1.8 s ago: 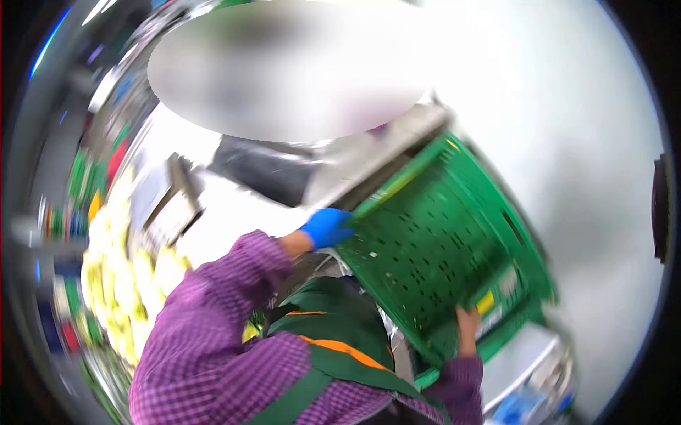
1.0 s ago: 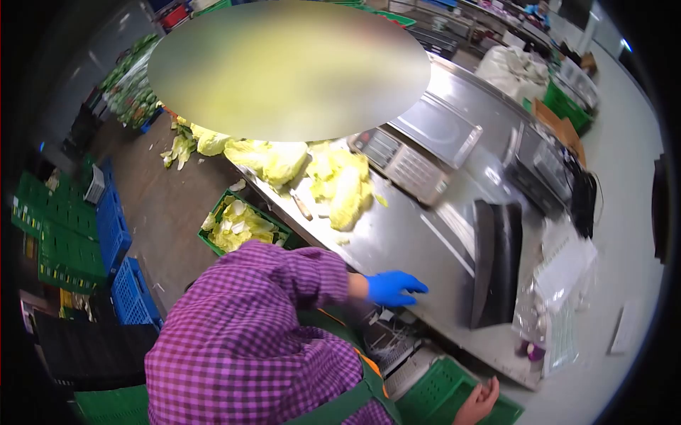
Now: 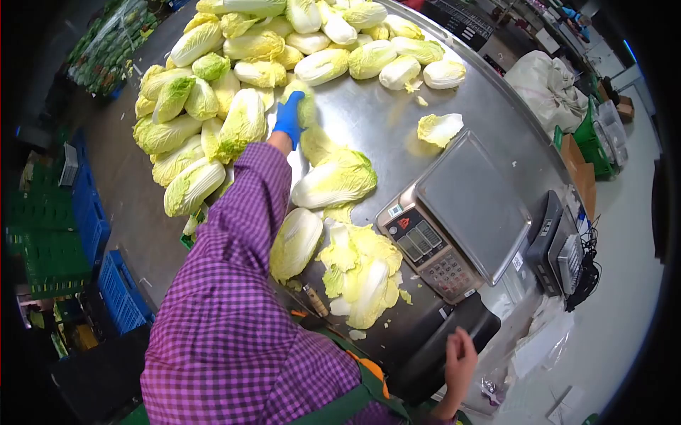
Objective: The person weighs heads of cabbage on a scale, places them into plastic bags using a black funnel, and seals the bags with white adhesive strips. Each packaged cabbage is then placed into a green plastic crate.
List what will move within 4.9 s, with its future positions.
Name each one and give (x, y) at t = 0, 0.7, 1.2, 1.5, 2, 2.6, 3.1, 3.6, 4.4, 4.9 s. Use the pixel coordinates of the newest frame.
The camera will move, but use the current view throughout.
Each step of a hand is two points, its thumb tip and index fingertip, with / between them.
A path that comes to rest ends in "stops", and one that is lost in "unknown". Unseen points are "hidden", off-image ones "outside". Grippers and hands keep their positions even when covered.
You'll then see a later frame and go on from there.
black funnel sheet: (442, 348) (447, 338) (447, 338) (447, 338) (454, 350) (435, 348) (435, 348) (435, 348) (422, 379) (404, 390)
small pale green cabbage: (299, 104) (491, 225) (489, 238) (489, 238) (489, 238) (492, 239) (481, 353) (467, 341) (453, 372) (428, 395)
small yellow cabbage: (399, 72) (399, 72) (399, 72) (393, 82) (450, 160) (465, 202) (495, 257) (461, 336) (454, 370) (436, 391)
left hand: (304, 93)/(300, 95) (344, 202)/(333, 147) (400, 89)/(398, 61) (391, 74)/(384, 77) (440, 173)/(437, 141) (437, 189)/(439, 148) (492, 253)/(496, 212) (472, 335)/(474, 306) (437, 376)/(428, 370) (487, 315)/(490, 307)
right hand: (449, 345)/(460, 331) (473, 239)/(510, 225) (472, 295)/(486, 284) (467, 314)/(482, 305) (440, 359)/(457, 353) (495, 243)/(511, 240) (492, 375)/(491, 356) (477, 356)/(483, 343) (446, 388)/(472, 382) (414, 401)/(444, 411)

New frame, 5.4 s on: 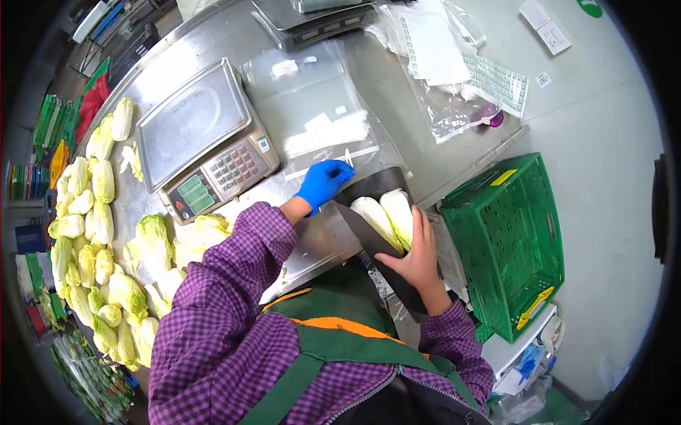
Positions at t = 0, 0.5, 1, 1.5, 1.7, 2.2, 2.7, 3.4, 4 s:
black funnel sheet: (388, 239) (363, 232) (348, 227) (394, 161) (406, 138) (353, 104) stops
small pale green cabbage: (399, 218) (366, 192) (350, 188) (324, 153) (333, 176) (349, 220) stops
small yellow cabbage: (376, 222) (341, 191) (320, 189) (318, 211) (317, 221) (314, 245) stops
clear plastic bag with label: (330, 133) (327, 129) (333, 177) (290, 179) (278, 177) (349, 253) (359, 251) (349, 266) (332, 266)
white adhesive strip liner: hidden hidden hidden hidden hidden (380, 294) (388, 295) (386, 309) hidden
left hand: (350, 177)/(351, 172) (324, 178)/(310, 160) (305, 223)/(309, 222) (256, 172)/(267, 171) (280, 189)/(264, 156) (346, 309)/(353, 298) (342, 303)/(350, 300) (336, 313)/(342, 311) (291, 301)/(286, 288)
right hand: (383, 253)/(420, 207) (376, 167)/(401, 162) (380, 232)/(381, 233) (380, 231)/(359, 207) (444, 253)/(444, 247) (396, 227)/(421, 183) (430, 264)/(430, 253) (352, 331)/(353, 327) (383, 272)/(379, 259)

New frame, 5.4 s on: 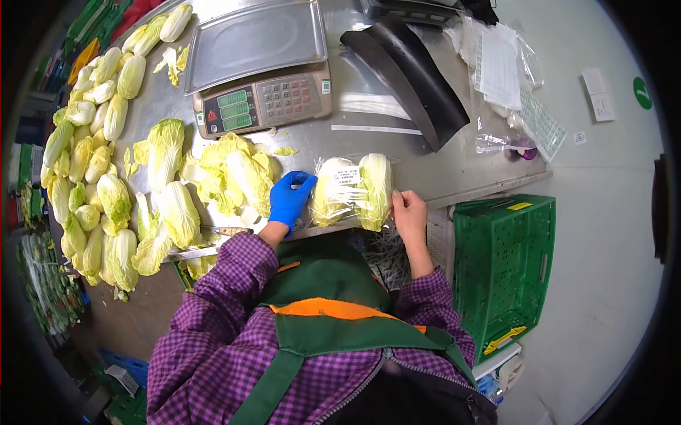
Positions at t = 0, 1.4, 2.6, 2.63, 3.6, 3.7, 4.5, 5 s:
small pale green cabbage: (373, 191) (521, 221) hidden hidden hidden hidden hidden hidden
small yellow cabbage: (334, 191) (513, 225) hidden hidden hidden hidden hidden hidden
clear plastic bag with label: (353, 191) (519, 223) hidden hidden hidden hidden hidden hidden
plump pale green cabbage: (180, 214) (180, 214) (188, 199) (191, 194) (245, 48) stops
large leafy cabbage: (165, 153) (165, 153) (165, 153) (165, 153) (130, 163) (127, 159) (173, 185) (170, 203)
left hand: (313, 180)/(303, 170) (363, 267)/(358, 254) (174, 206)/(157, 194) (172, 203)/(158, 190) (126, 180)/(119, 169) (124, 182)/(113, 167) (144, 197)/(151, 190) (113, 227)/(100, 228)
right hand: (395, 193)/(396, 201) (523, 236)/(519, 229) (313, 169)/(312, 140) (286, 174)/(286, 138) (286, 23)/(305, 14) (299, 20)/(314, 12) (302, 23)/(311, 20) (270, 23)/(275, 20)

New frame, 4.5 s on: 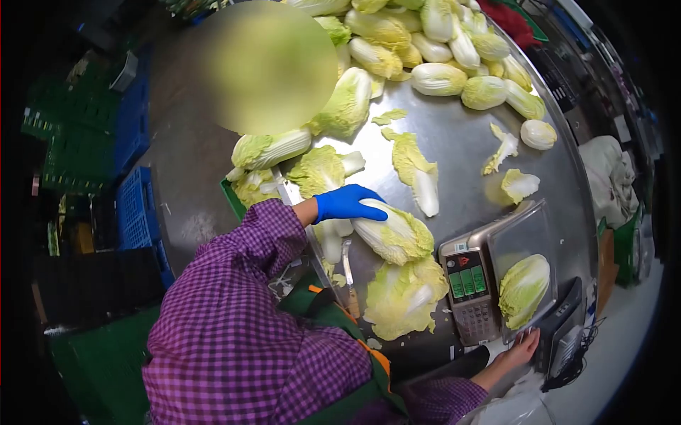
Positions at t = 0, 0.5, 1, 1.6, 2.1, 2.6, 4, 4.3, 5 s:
plump pale green cabbage: (524, 290) (524, 290) (524, 290) (524, 290) (522, 283) (457, 333) (359, 253) stops
large leafy cabbage: (393, 231) (367, 218) stops
long yellow-green cabbage: (308, 63) (308, 63) (309, 59) (359, 107) (518, 230) (546, 292) (497, 421) (485, 393) (429, 385)
left hand: (382, 218)/(384, 207) (312, 122)/(305, 96) (316, 67)/(309, 74) (328, 113)/(361, 117) (509, 239)/(508, 219) (483, 347)/(502, 303) (477, 381)/(515, 395) (462, 381)/(483, 353) (436, 355)/(441, 361)
right hand: (535, 332)/(537, 327) (539, 322)/(541, 316) (537, 332)/(539, 328) (543, 328)/(544, 324) (522, 288)/(539, 294) (458, 373)/(489, 340) (471, 410)/(495, 395) (461, 401)/(479, 377) (450, 382)/(460, 366)

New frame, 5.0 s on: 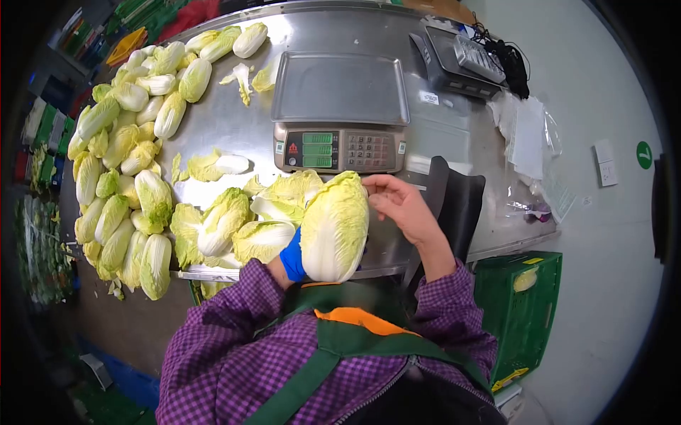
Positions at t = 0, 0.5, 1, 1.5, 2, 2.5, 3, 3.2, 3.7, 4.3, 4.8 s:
black funnel sheet: (451, 218) (451, 218) (451, 218) (451, 218) (451, 218) (451, 218) (451, 218) (451, 218) (451, 218) (466, 231) (475, 261)
long yellow-green cabbage: (335, 226) (327, 221) (320, 191) (291, 155) (233, 168) (307, 186) (307, 157) (297, 156) (475, 208) (483, 221) (488, 229)
loose cabbage leaf: hidden hidden (339, 197) (372, 201) (303, 242) (303, 242) hidden hidden hidden hidden hidden
loose cabbage leaf: hidden hidden hidden hidden hidden (348, 182) (311, 292) (307, 256) stops
left hand: (334, 207)/(356, 203) (294, 197)/(338, 199) (292, 197)/(313, 193) (269, 164)/(300, 152) (218, 180)/(273, 160) (300, 214)/(298, 175) (282, 168)/(311, 162) (263, 154)/(292, 154) (427, 203)/(418, 190) (463, 233)/(455, 214) (433, 152)/(430, 147)
right hand: (371, 200)/(363, 183) (381, 186)/(382, 182) (339, 212)/(344, 196) (361, 219)/(361, 206) (331, 224)/(332, 209) (350, 172)/(354, 157) (308, 266)/(304, 252) (337, 236)/(343, 199) (465, 215)/(474, 195) (462, 219)/(482, 203) (461, 277)/(491, 254)

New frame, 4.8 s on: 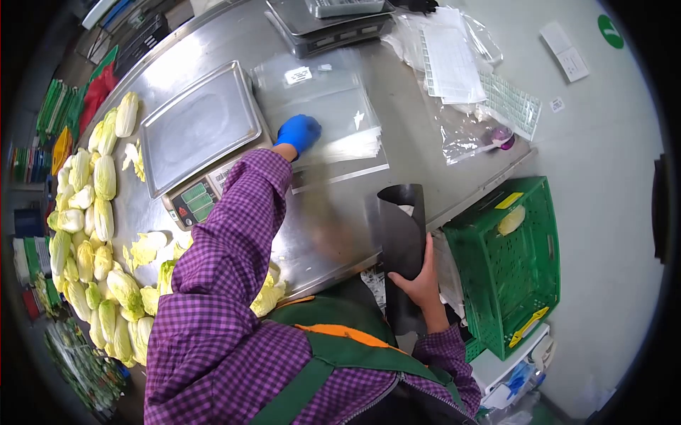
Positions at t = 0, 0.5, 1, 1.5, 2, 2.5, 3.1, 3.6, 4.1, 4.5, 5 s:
black funnel sheet: (403, 255) (387, 257) (340, 250) (371, 236) (434, 298) (324, 264) (286, 325) (266, 309) (247, 304) (260, 315) (316, 331)
long yellow-green cabbage: (405, 211) hidden hidden hidden hidden hidden (304, 225) (311, 227) (318, 229) (324, 231) hidden
clear plastic bag with label: (319, 112) (345, 133) (343, 150) (387, 137) (454, 118) (341, 204) (280, 253) (294, 239) (291, 241) (293, 241) (306, 246)
clear plastic bag with label: hidden (316, 146) (324, 139) (339, 138) (336, 124) stops
loose cabbage leaf: (261, 283) (261, 283) (261, 283) (261, 283) (261, 283) (261, 283) (261, 283) (282, 287) (275, 245) (283, 244) (278, 241)
left hand: (321, 136)/(317, 130) (335, 188)/(341, 179) (342, 209)/(316, 186) (326, 186)/(325, 160) (363, 154)/(381, 140) (316, 247)/(320, 243) (217, 260)/(234, 250) (238, 337)/(240, 312) (228, 267)/(213, 229) (239, 275)/(236, 253) (240, 285)/(239, 256)
right hand: (395, 274)/(429, 234) (378, 261)/(398, 209) (337, 230)/(376, 179) (381, 210)/(426, 179) (409, 242)/(462, 202) (371, 260)/(377, 256) (370, 219)/(359, 218) (378, 240)/(373, 221) (367, 241)/(366, 218) (377, 243)/(374, 220) (399, 249)/(390, 230)

